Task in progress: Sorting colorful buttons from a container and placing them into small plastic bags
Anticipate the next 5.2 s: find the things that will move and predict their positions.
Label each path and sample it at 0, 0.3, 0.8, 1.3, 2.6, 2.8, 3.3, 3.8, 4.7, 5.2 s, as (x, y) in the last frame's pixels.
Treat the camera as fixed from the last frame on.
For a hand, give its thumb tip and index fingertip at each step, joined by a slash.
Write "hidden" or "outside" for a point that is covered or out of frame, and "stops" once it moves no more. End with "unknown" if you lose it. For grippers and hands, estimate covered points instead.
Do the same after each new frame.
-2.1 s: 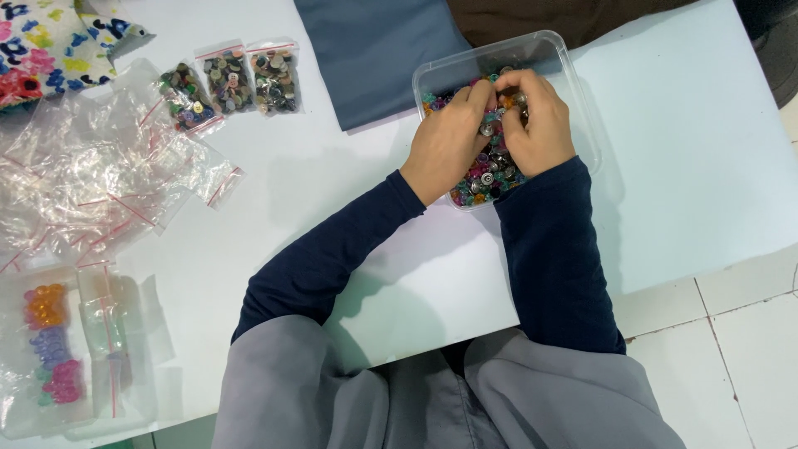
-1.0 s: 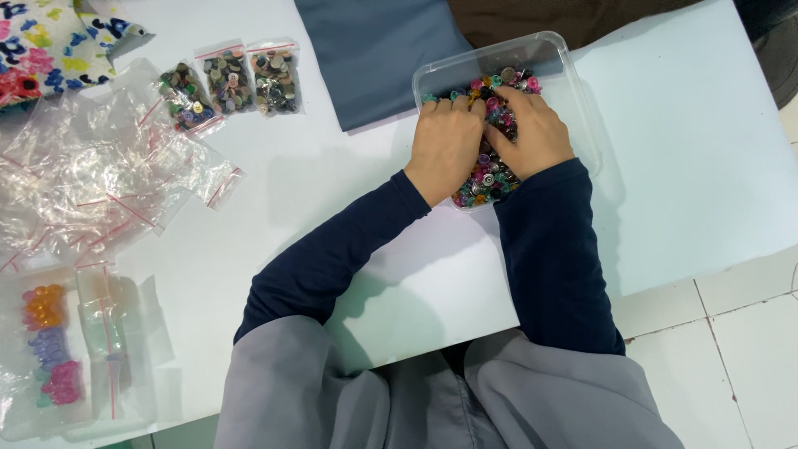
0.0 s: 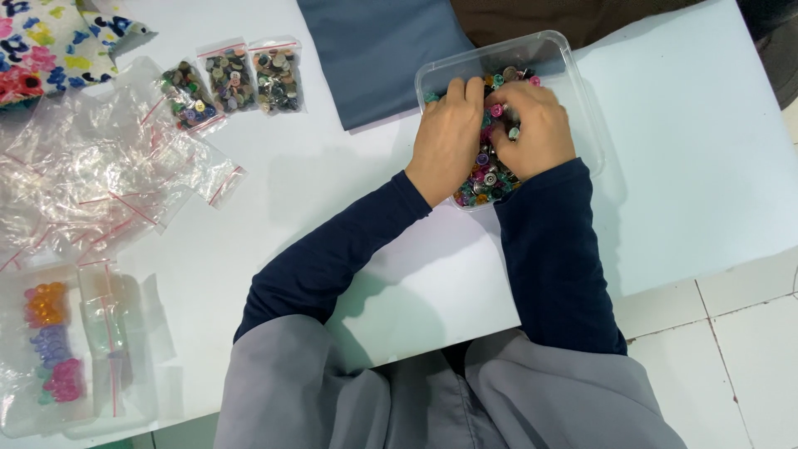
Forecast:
teal translucent button: hidden hidden (489, 100) (492, 91) (351, 181) (351, 184) (350, 186) hidden hidden (350, 188)
left hand: (453, 119)/(474, 109) (457, 121)/(474, 112) (494, 108)/(506, 78) (469, 118)/(479, 96) (360, 186)/(348, 174) (359, 187)/(351, 179) (361, 190)/(350, 180) (368, 190)/(355, 165) (458, 144)/(451, 131) (452, 124)/(456, 118)
right hand: (500, 131)/(488, 104) (497, 134)/(484, 122) (511, 114)/(500, 101) (510, 99)/(513, 95) (386, 176)/(378, 163) (386, 177)/(382, 168) (388, 180)/(377, 163) (423, 170)/(406, 153) (467, 156)/(464, 135) (483, 128)/(467, 118)

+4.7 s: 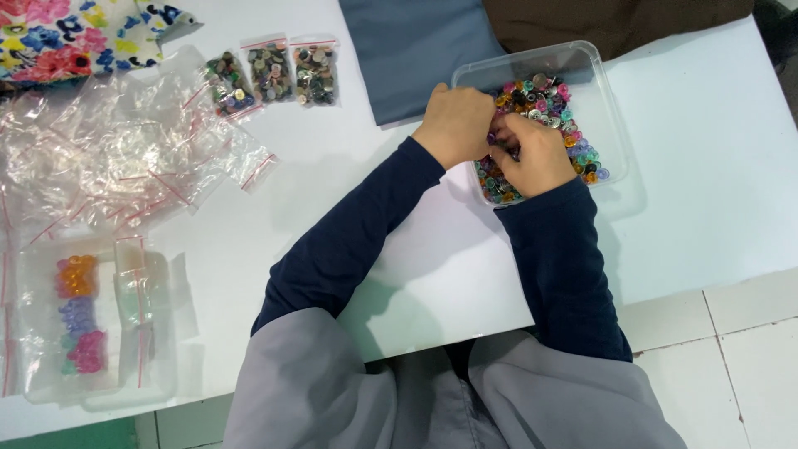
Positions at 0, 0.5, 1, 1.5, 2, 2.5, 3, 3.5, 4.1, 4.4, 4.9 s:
teal translucent button: hidden (380, 175) (380, 175) (380, 175) (380, 175) (351, 179) stops
teal translucent button: (407, 170) (407, 170) (407, 170) (407, 170) hidden hidden hidden hidden (386, 172) (390, 168) (389, 164)
teal translucent button: hidden hidden hidden (363, 158) (339, 180) (329, 183) stops
left hand: (485, 142)/(478, 128) (482, 120)/(488, 113) (496, 114)/(506, 94) (368, 160)/(366, 149) (339, 187)/(335, 178) (333, 190)/(331, 180) (333, 191)/(330, 183) (331, 194)/(327, 183) (334, 194)/(328, 183) stops
right hand: (494, 152)/(493, 131) (513, 124)/(499, 113) (513, 121)/(514, 105) (436, 172)/(433, 174) (375, 196)/(372, 188) (348, 181)/(347, 177) (352, 185)/(356, 175) (351, 183)/(356, 171) (380, 176)/(386, 169) (385, 175)/(389, 167) (380, 178)/(381, 160)

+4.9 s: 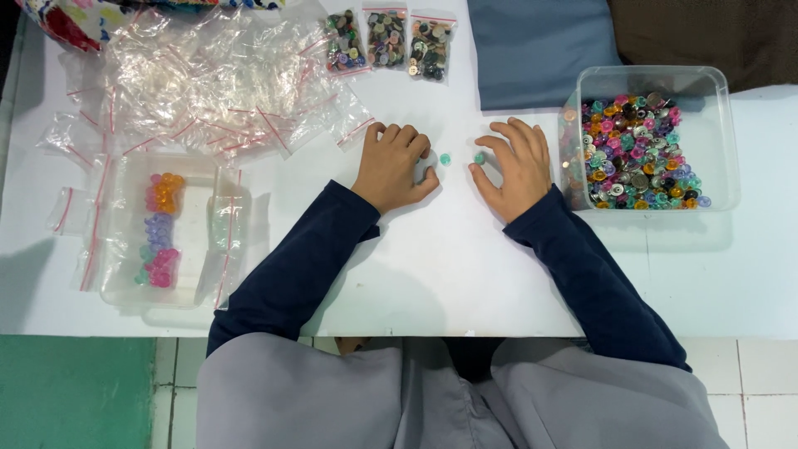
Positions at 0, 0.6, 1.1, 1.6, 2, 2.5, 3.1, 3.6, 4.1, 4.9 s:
teal translucent button: hidden hidden hidden hidden hidden hidden hidden hidden (656, 97) (505, 159)
left hand: (429, 171)/(422, 158) (532, 162)/(530, 146) (579, 151)/(584, 133) (582, 134)/(579, 150) (589, 134)/(585, 144) (610, 143)/(634, 114) (624, 155)/(628, 139) (623, 143)/(624, 142) (617, 113)/(633, 108) (461, 177)/(474, 160)
right hand: (473, 163)/(479, 146) (650, 104)/(663, 82) (631, 134)/(621, 101) (644, 137)/(619, 115) (616, 136)/(611, 118) (659, 105)/(632, 107) (642, 138)/(617, 114) (656, 126)/(636, 97) (669, 120)/(664, 87) (500, 177)/(496, 171)

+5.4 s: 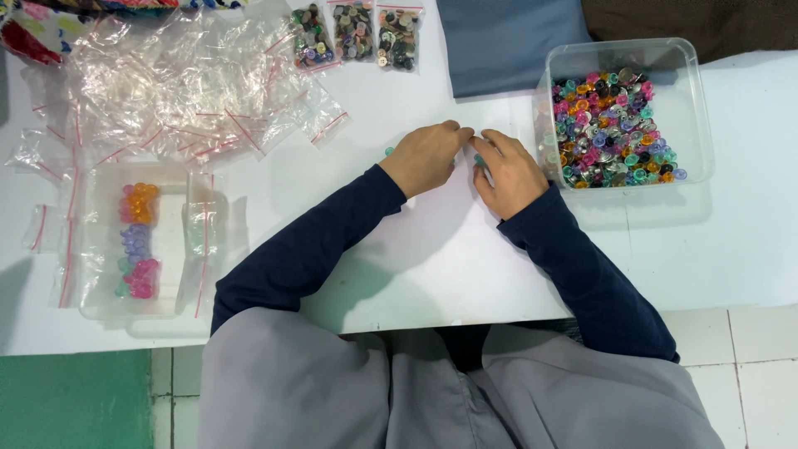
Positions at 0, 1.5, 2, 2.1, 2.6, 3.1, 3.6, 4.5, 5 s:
teal translucent button: hidden hidden hidden hidden hidden hidden (594, 106) (391, 159) (391, 162)
teal translucent button: hidden hidden hidden hidden hidden hidden (612, 102) (432, 170) hidden
left hand: (443, 165)/(462, 139) (545, 132)/(566, 88) (561, 136)/(565, 139) (561, 132)/(566, 140) (572, 117)/(567, 119) (564, 110)/(585, 103) (595, 110)/(602, 98) (389, 166)/(386, 155) (394, 173)/(400, 150)
right hand: (479, 167)/(472, 141) (615, 103)/(603, 78) (566, 146)/(570, 110) (569, 143)/(575, 128) (600, 125)/(589, 109) (604, 108)/(597, 109) (622, 105)/(620, 89) (431, 172)/(430, 163) (417, 171)/(410, 156)

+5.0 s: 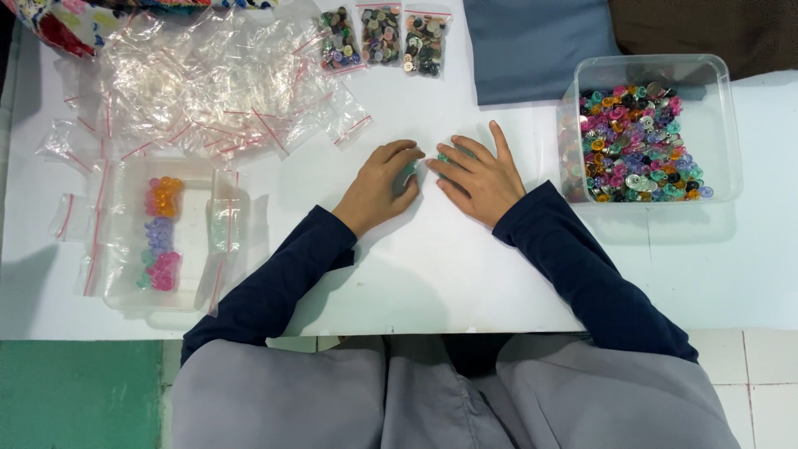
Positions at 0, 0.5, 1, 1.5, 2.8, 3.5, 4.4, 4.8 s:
left hand: (414, 178)/(422, 156) (424, 173)/(430, 161) (426, 176)/(429, 161) (443, 169)/(444, 153) (592, 145)/(605, 130) (635, 96)/(647, 95) (623, 96)/(657, 72) (640, 104)/(671, 79)
right hand: (437, 177)/(431, 162) (449, 171)/(443, 163) (455, 174)/(446, 166) (464, 172)/(456, 156) (628, 143)/(623, 116) (668, 124)/(652, 99) (661, 108)/(668, 95) (644, 117)/(650, 94)

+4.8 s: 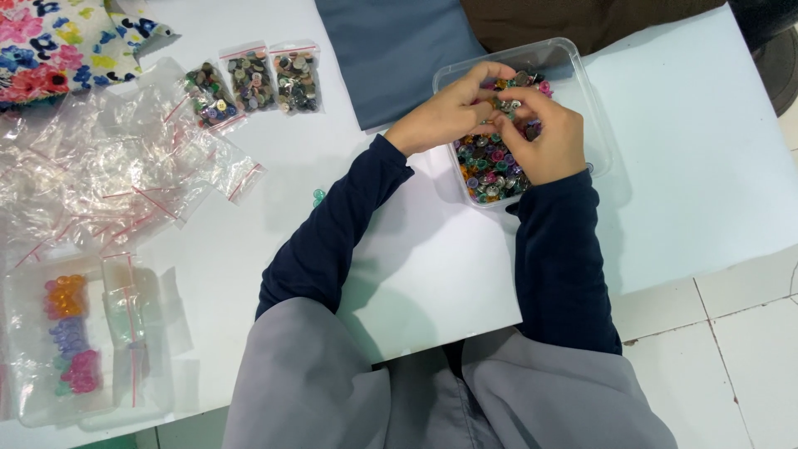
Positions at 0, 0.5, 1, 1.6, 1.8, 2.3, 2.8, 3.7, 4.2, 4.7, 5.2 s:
small clear zip bag with red seal: (231, 171) (231, 171) (231, 171) (231, 171) (231, 171) (231, 171) (231, 171) (231, 171) (232, 181) (297, 244) (289, 254)
left hand: (494, 108)/(516, 78) (500, 123)/(524, 73) (504, 126)/(526, 77) (516, 104)/(515, 98) (504, 104)/(499, 108) (345, 175)/(339, 163) (280, 240)/(274, 231) (248, 220)/(237, 207) (234, 205)/(232, 202) (286, 267)/(273, 256) (267, 236)/(260, 249)
right hand: (502, 119)/(499, 97) (500, 129)/(505, 112) (509, 116)/(507, 112) (519, 101)/(513, 98) (516, 102)/(523, 88) (414, 174)/(418, 171) (308, 246)/(297, 243) (277, 222)/(269, 210) (283, 214)/(276, 204) (296, 238)/(295, 221) (292, 230)/(295, 202)

